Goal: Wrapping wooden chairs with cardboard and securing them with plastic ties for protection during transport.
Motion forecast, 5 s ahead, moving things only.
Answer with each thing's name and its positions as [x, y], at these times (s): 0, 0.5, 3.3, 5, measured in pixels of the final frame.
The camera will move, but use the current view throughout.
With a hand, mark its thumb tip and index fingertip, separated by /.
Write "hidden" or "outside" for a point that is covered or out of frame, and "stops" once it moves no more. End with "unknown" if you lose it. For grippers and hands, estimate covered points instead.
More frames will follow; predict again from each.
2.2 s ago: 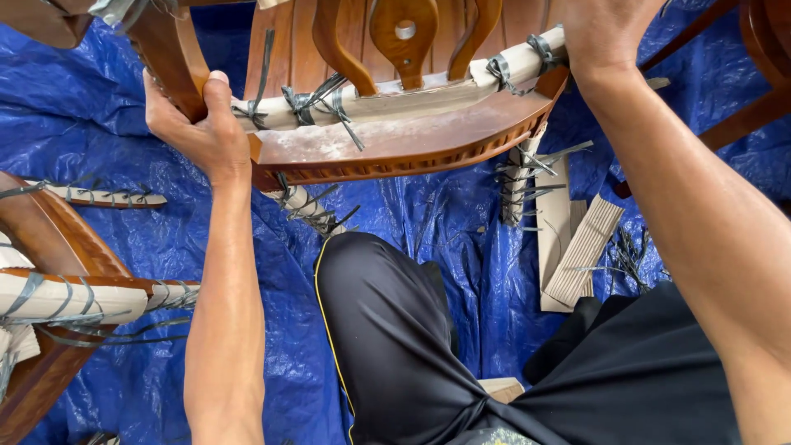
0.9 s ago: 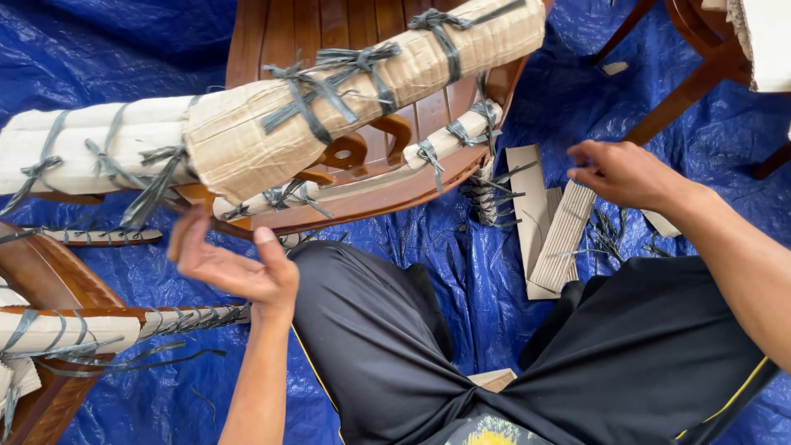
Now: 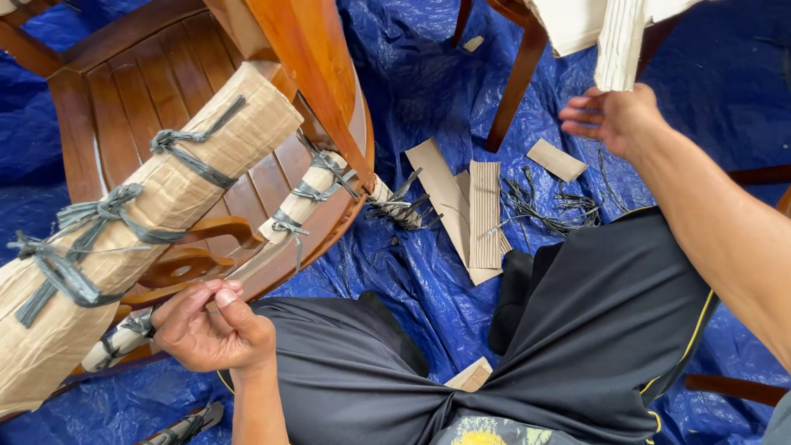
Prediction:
large folded cardboard sheet: [571, 20] [571, 20] [571, 20] outside
narrow cardboard strip: [620, 43] [604, 52] outside outside
left hand: [216, 287]/[192, 293] [237, 273]/[214, 274] outside outside
right hand: [610, 84]/[586, 90] [602, 59]/[598, 61] outside unknown

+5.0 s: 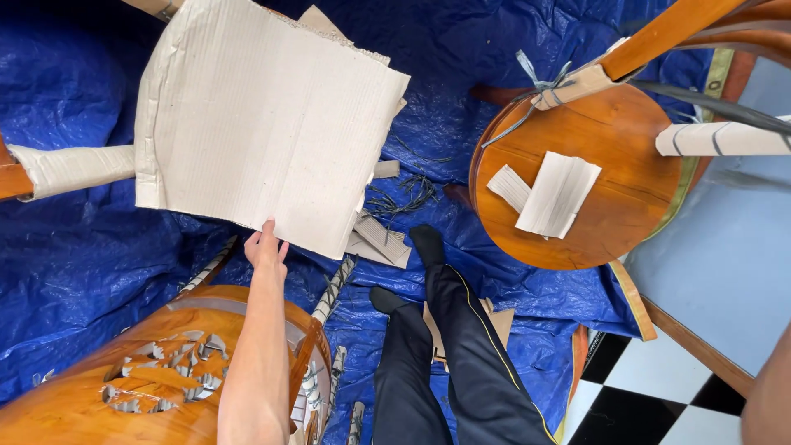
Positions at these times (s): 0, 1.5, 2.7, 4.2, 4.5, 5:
large folded cardboard sheet: [272, 124] [172, 368] outside [140, 410] [139, 416] [153, 401]
bunch of grey plastic ties: [711, 105] [515, 298] outside [193, 434] outside outside
left hand: [270, 219]/[258, 232] outside outside outside outside outside
right hand: outside/[790, 221] [506, 311]/[510, 334] outside outside/[195, 430] outside outside

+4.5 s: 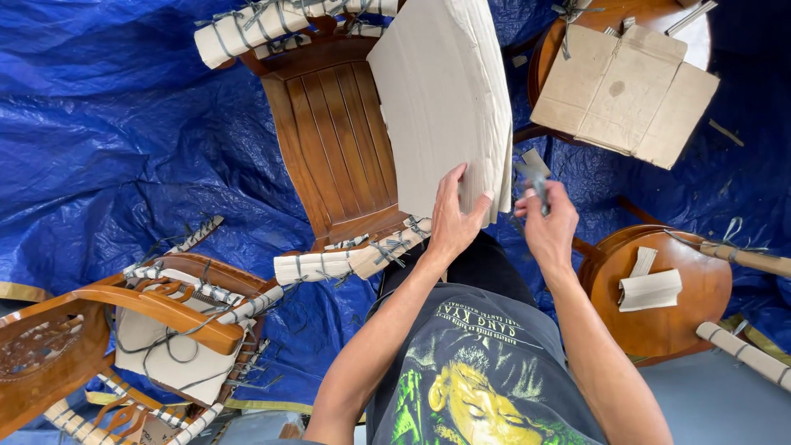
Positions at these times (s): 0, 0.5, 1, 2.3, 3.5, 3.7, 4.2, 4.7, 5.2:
large folded cardboard sheet: [445, 105] [443, 107] [469, 108] [456, 114] [480, 103] [480, 103] [481, 98] [470, 94] [470, 94]
bunch of grey plastic ties: [539, 192] [518, 194] [489, 6] [505, 92] [197, 192] [269, 143] [338, 148] stops
single grey plastic tie: hidden hidden hidden hidden [619, 149] [580, 98] hidden hidden hidden
left hand: [489, 196]/[463, 165] [483, 138]/[457, 114] [459, 123]/[446, 125] [412, 135]/[427, 135] [197, 176]/[204, 172] [318, 141]/[324, 143] [414, 114]/[404, 113] [432, 120]/[434, 116] [429, 124]/[434, 106]
right hand: [530, 191]/[527, 186] [474, 56]/[499, 12] [467, 67]/[482, 42] [494, 102]/[483, 90] [681, 92]/[674, 100] [572, 112]/[562, 117] [499, 104]/[493, 114] [514, 115]/[508, 123] [537, 141]/[530, 147]

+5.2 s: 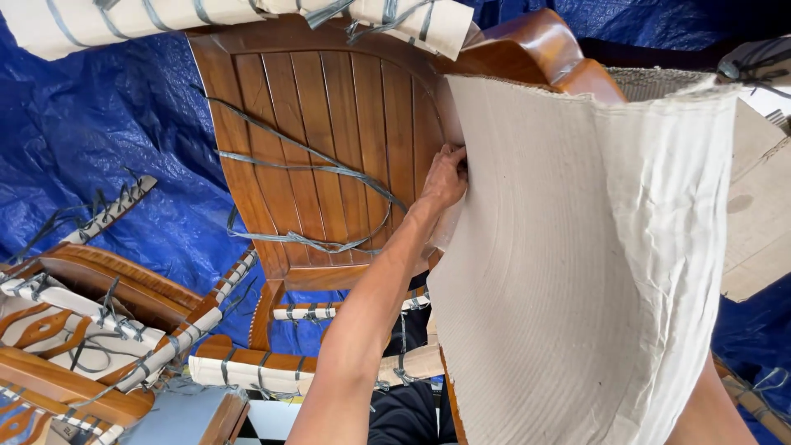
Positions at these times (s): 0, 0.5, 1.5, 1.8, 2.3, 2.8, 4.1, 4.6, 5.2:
single grey plastic tie: hidden [455, 148] [556, 294] [580, 319] outside [479, 267] [476, 219] [601, 220] [601, 330]
left hand: [458, 176]/[472, 149] [461, 189]/[451, 175] [448, 325]/[433, 322] [443, 332]/[437, 324] outside [441, 342]/[433, 337] [430, 255]/[415, 257] [510, 232]/[495, 229] [481, 293]/[474, 287]
right hand: [606, 258]/[590, 250] [550, 226]/[536, 217] [668, 329]/[649, 313] outside/[763, 342] [737, 424]/[689, 406] [594, 256]/[584, 248] [572, 228]/[588, 194] [703, 214]/[698, 201] [706, 376]/[679, 351]

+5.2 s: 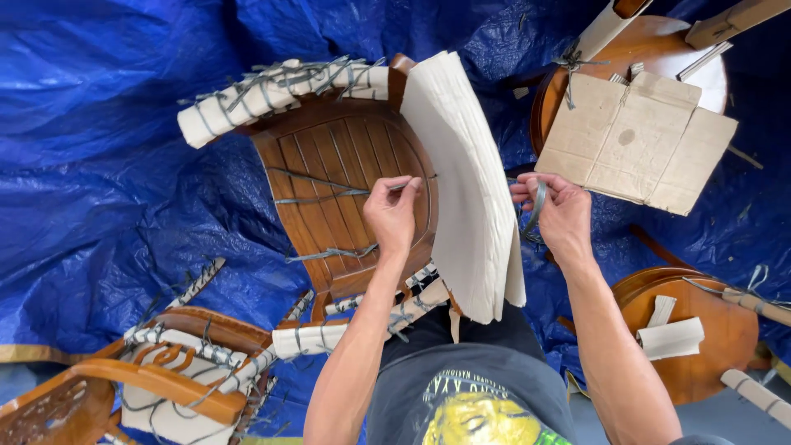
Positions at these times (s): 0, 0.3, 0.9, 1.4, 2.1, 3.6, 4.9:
single grey plastic tie: [476, 178] [471, 179] [502, 199] [521, 195] [512, 183] [506, 191] [501, 180]
left hand: [414, 179]/[411, 179] [419, 193]/[415, 194] [516, 207]/[507, 207] [539, 202]/[529, 199] [502, 198]/[498, 194] [499, 179]/[498, 177] [456, 169]/[461, 170]
right hand: [528, 180]/[519, 178] [529, 168]/[519, 171] [524, 196]/[505, 191] [531, 193]/[507, 188] [511, 197]/[507, 196] [520, 205]/[524, 199] [525, 191]/[516, 185]

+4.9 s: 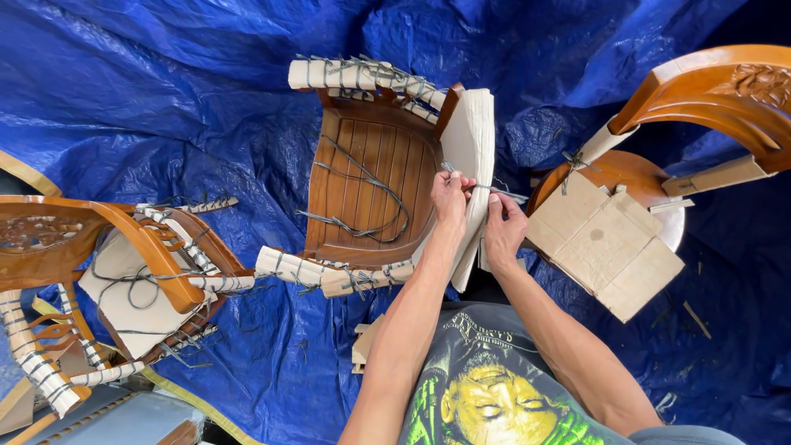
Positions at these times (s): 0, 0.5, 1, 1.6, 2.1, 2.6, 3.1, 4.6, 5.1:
left hand: [456, 171]/[459, 174] [458, 171]/[461, 174] [454, 177]/[456, 180] [483, 180]/[481, 174] [468, 190]/[472, 181] [472, 190]/[475, 183] [473, 192]/[472, 186] [478, 198]/[474, 195] [478, 197]/[473, 192]
right hand: [494, 196]/[490, 193] [493, 185]/[495, 187] [480, 176]/[480, 176] [484, 182]/[485, 186] [479, 181]/[482, 182] [480, 183]/[483, 182] [477, 196]/[474, 184] [479, 185]/[485, 193] [482, 185]/[487, 193]

